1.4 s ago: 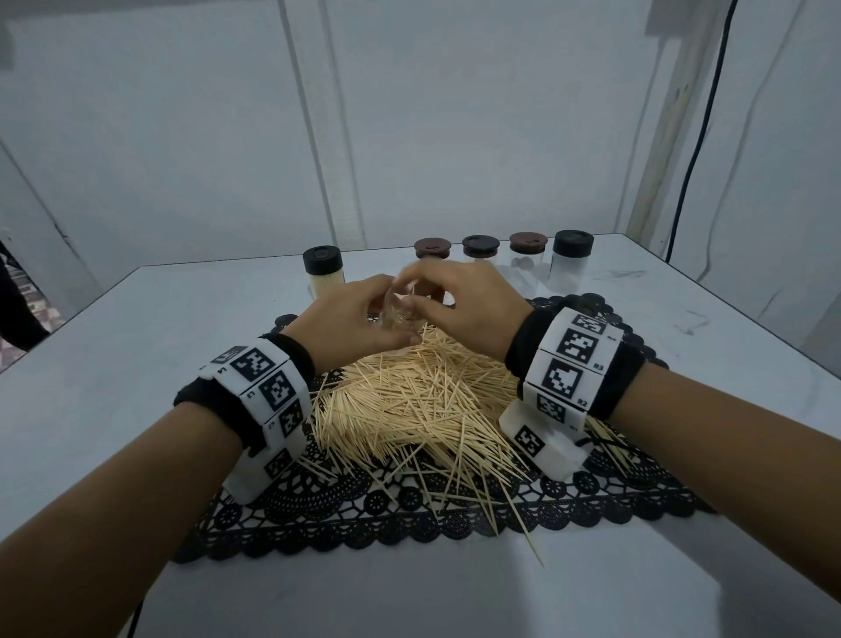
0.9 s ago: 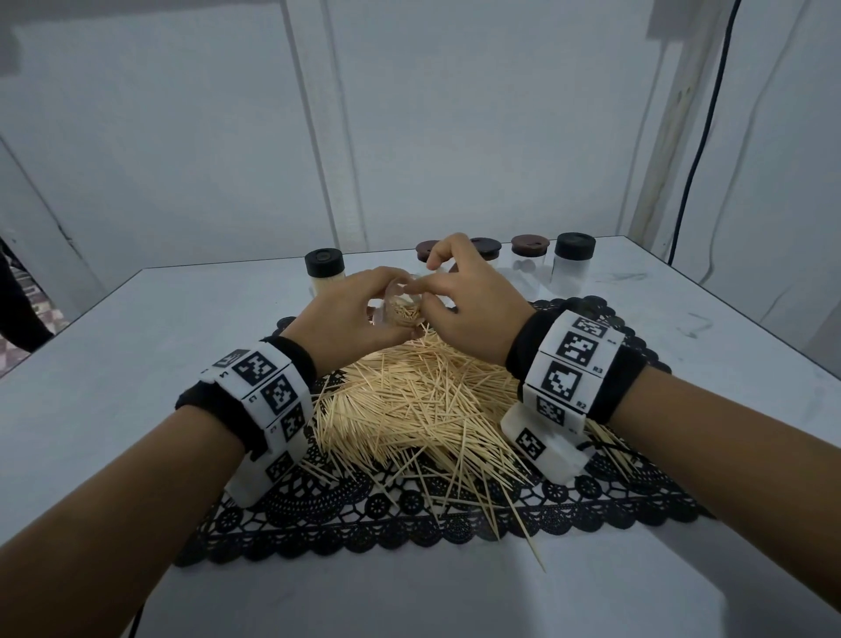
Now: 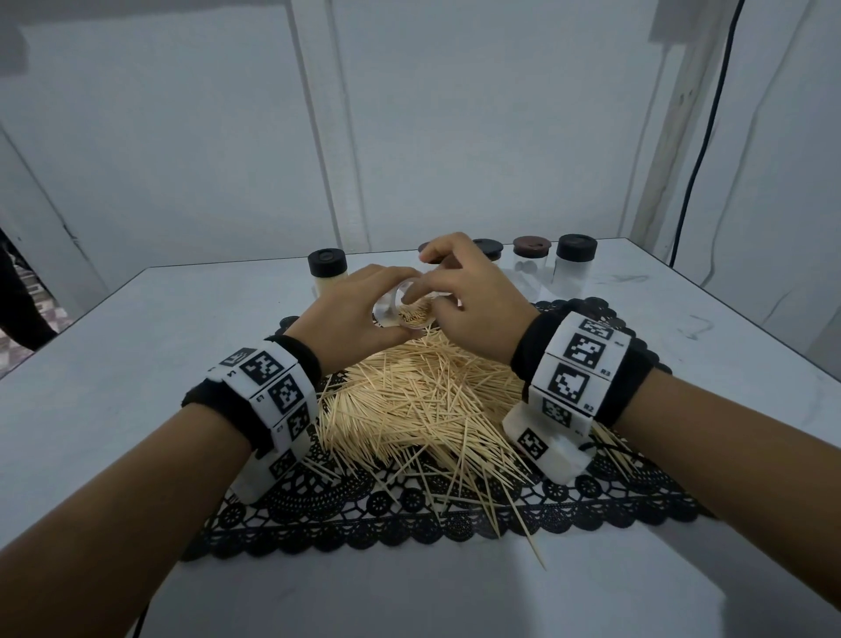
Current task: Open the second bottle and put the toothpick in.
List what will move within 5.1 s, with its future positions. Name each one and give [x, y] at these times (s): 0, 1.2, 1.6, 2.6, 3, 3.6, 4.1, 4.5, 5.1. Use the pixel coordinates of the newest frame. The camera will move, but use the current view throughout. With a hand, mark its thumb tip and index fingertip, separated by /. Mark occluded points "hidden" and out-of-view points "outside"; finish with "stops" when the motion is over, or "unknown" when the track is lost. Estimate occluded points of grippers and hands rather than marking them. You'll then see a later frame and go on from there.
clear plastic toothpick bottle: [402, 309] [407, 309] [406, 309] [406, 309] [398, 308] [400, 326] stops
bunch of wooden toothpicks: hidden hidden hidden hidden [468, 317] [441, 243] [419, 264] [412, 284] [402, 306]
left hand: [422, 331]/[421, 276] [421, 335]/[417, 280] [422, 336]/[415, 281] [420, 337]/[412, 284] [418, 331]/[406, 282] [423, 340]/[409, 297] [426, 340]/[407, 316] [433, 343]/[413, 320] [429, 351]/[416, 326]
right hand: [439, 297]/[407, 306] [469, 380]/[474, 359] [471, 374]/[479, 365] [467, 363]/[487, 358] [472, 327]/[499, 327] [434, 253]/[435, 261] [412, 272]/[411, 278] [397, 289]/[404, 294] [401, 315]/[402, 308]

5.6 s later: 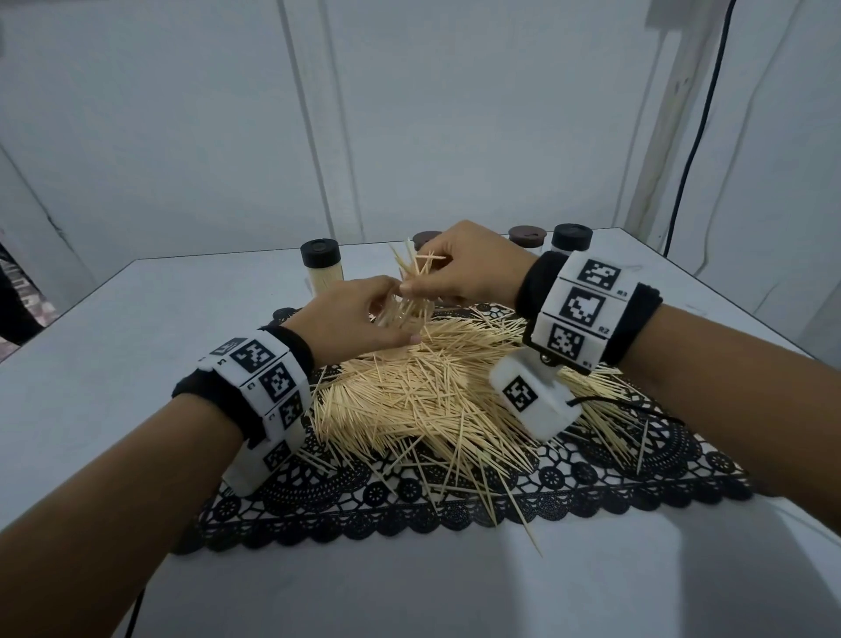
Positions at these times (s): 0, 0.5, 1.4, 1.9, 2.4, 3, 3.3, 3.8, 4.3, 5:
clear plastic toothpick bottle: [401, 316] [401, 313] [400, 314] [394, 316] [399, 313] [397, 310] [396, 301] [394, 296] [392, 299] [395, 280]
bunch of wooden toothpicks: [414, 285] [407, 294] [403, 300] hidden hidden hidden hidden hidden hidden hidden
left hand: [421, 334]/[402, 306] [426, 332]/[415, 300] [426, 332]/[411, 306] [419, 332]/[401, 312] [426, 333]/[414, 302] [425, 329]/[413, 287] [420, 322]/[406, 281] [412, 313]/[400, 274] [409, 319]/[405, 284] [417, 304]/[411, 255]
right hand: [400, 288]/[426, 295] [411, 271]/[416, 274] [403, 278]/[402, 282] [380, 289]/[408, 322] [405, 284]/[404, 281] [398, 287]/[401, 293] [429, 280]/[410, 266] [406, 301]/[389, 272] [394, 315]/[388, 307] [419, 260]/[401, 260]

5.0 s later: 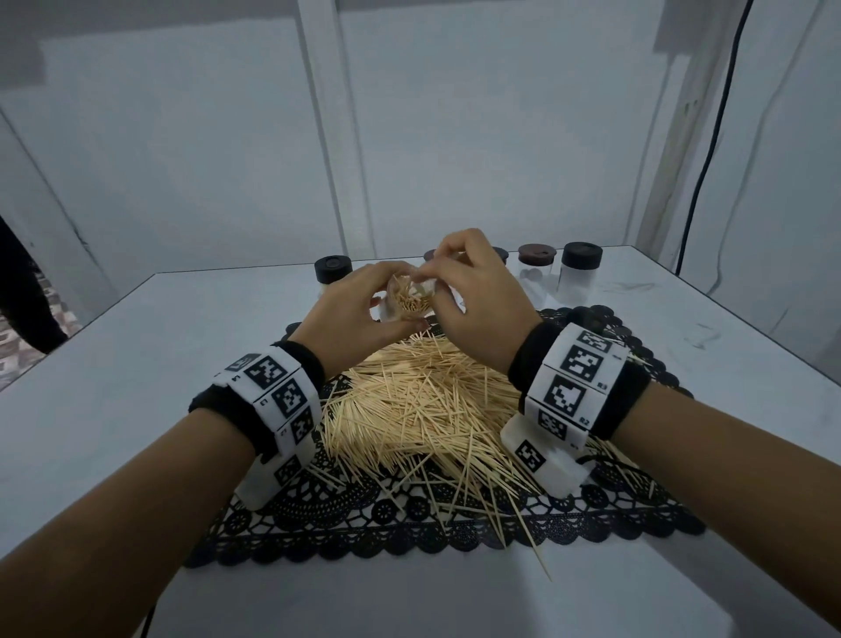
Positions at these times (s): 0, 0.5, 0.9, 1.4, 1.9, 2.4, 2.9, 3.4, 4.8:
clear plastic toothpick bottle: [406, 299] [406, 298] [407, 300] [405, 305] [408, 306] [408, 308] [409, 309] [406, 310] [398, 332]
left hand: [428, 322]/[422, 274] [422, 320]/[416, 264] [422, 323]/[419, 268] [427, 328]/[422, 272] [420, 331]/[415, 276] [422, 335]/[417, 281] [422, 336]/[417, 282] [423, 336]/[416, 283] [428, 356]/[405, 327]
right hand: [430, 279]/[412, 279] [432, 303]/[405, 287] [431, 287]/[414, 293] [411, 300]/[418, 300] [490, 332]/[492, 331] [485, 372]/[504, 363] [484, 369]/[497, 360] [482, 366]/[497, 359] [469, 339]/[491, 340]

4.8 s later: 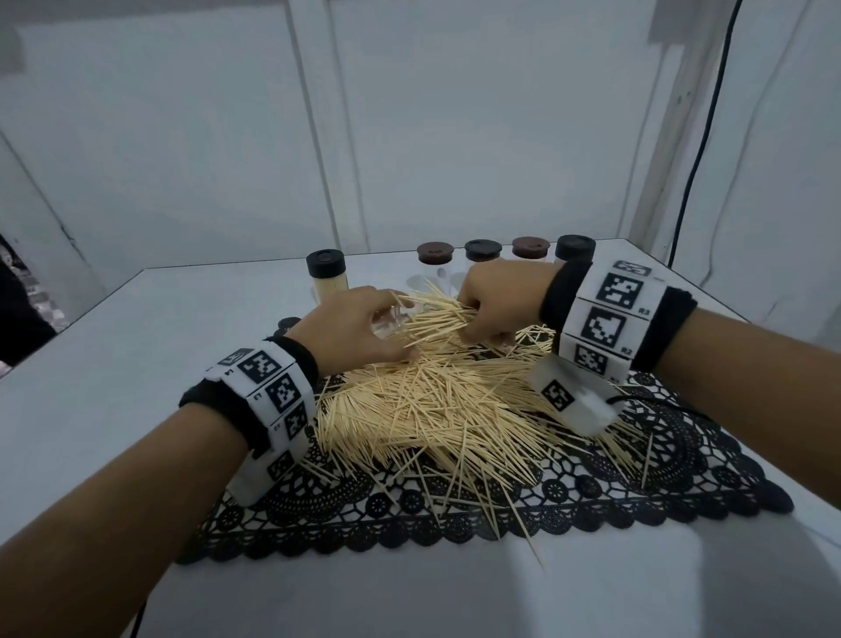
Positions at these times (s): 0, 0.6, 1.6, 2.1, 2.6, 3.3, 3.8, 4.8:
bunch of wooden toothpicks: [440, 316] [427, 307] [413, 304] [410, 301] [407, 299] [410, 309] [404, 300] [406, 301]
left hand: [422, 350]/[399, 320] [421, 351]/[398, 328] [425, 339]/[405, 314] [432, 337]/[404, 311] [429, 329]/[401, 303] [427, 342]/[418, 294] [423, 326]/[419, 297] [424, 331]/[414, 293]
right hand: [463, 332]/[484, 333] [430, 315]/[423, 297] [425, 285]/[422, 278] [422, 286]/[421, 284] [423, 290]/[414, 285] [419, 293]/[414, 283] [415, 305]/[392, 272] [416, 285]/[407, 276]

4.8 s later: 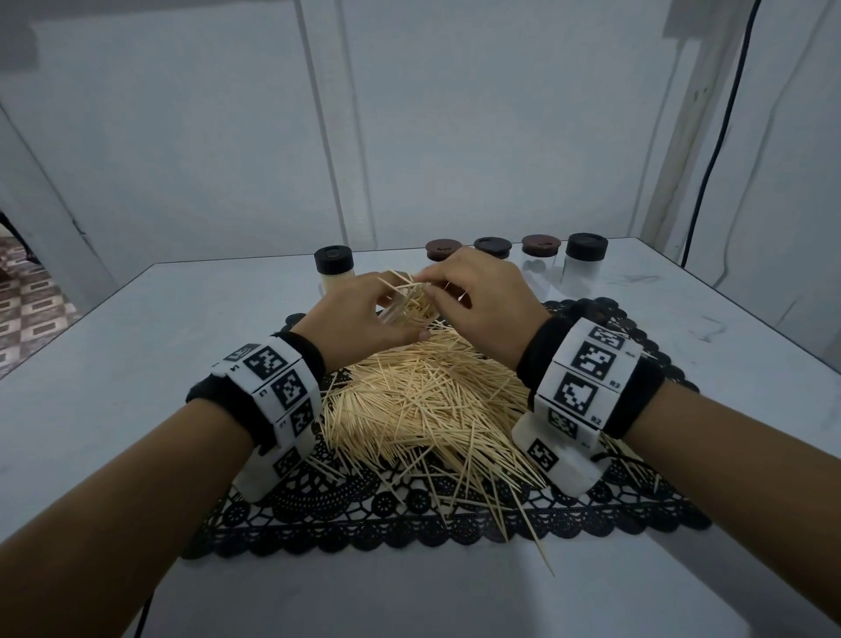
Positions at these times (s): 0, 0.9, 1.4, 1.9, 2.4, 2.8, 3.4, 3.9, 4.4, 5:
left hand: [432, 329]/[422, 291] [433, 329]/[423, 291] [418, 326]/[405, 311] [427, 327]/[425, 314] [431, 331]/[420, 279] [433, 335]/[428, 302] [431, 324]/[432, 285] [421, 326]/[422, 298] [436, 328]/[430, 290] [427, 315]/[418, 288]
right hand: [425, 282]/[416, 273] [427, 281]/[424, 283] [398, 306]/[418, 278] [405, 292]/[412, 296] [429, 262]/[432, 267] [413, 289]/[413, 289] [417, 283]/[406, 277] [395, 306]/[390, 280] [423, 272]/[422, 261] [436, 297]/[393, 271]

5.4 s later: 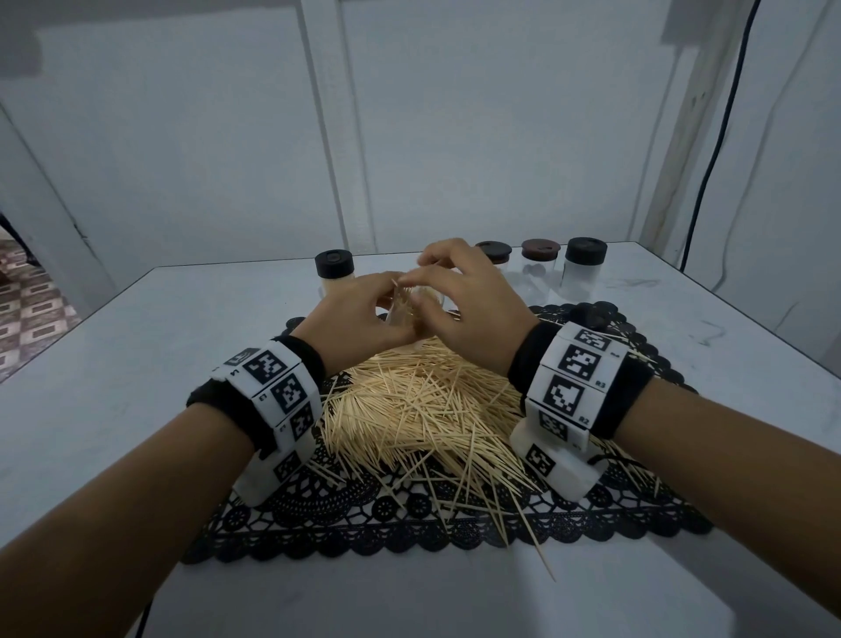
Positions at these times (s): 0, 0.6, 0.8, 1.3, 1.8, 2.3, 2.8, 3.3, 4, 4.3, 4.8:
clear plastic toothpick bottle: [406, 308] [405, 306] [409, 301] [401, 289] [406, 281] [408, 286] [409, 286] [409, 288] [409, 288] [407, 289] [396, 282]
left hand: [432, 320]/[425, 300] [428, 322]/[425, 292] [430, 322]/[422, 277] [429, 307]/[413, 262] [421, 307]/[412, 252] [422, 311]/[415, 256] [422, 313]/[415, 259] [423, 318]/[415, 263] [422, 320]/[416, 263] [421, 319]/[413, 262] [418, 305]/[397, 261]
right hand: [410, 291]/[401, 285] [408, 300]/[407, 300] [421, 283]/[420, 286] [451, 290]/[403, 273] [451, 294]/[407, 266] [452, 288]/[411, 282] [468, 250]/[459, 256] [474, 386]/[495, 371] [455, 381]/[473, 376] [457, 369]/[475, 367] [480, 331]/[504, 333]

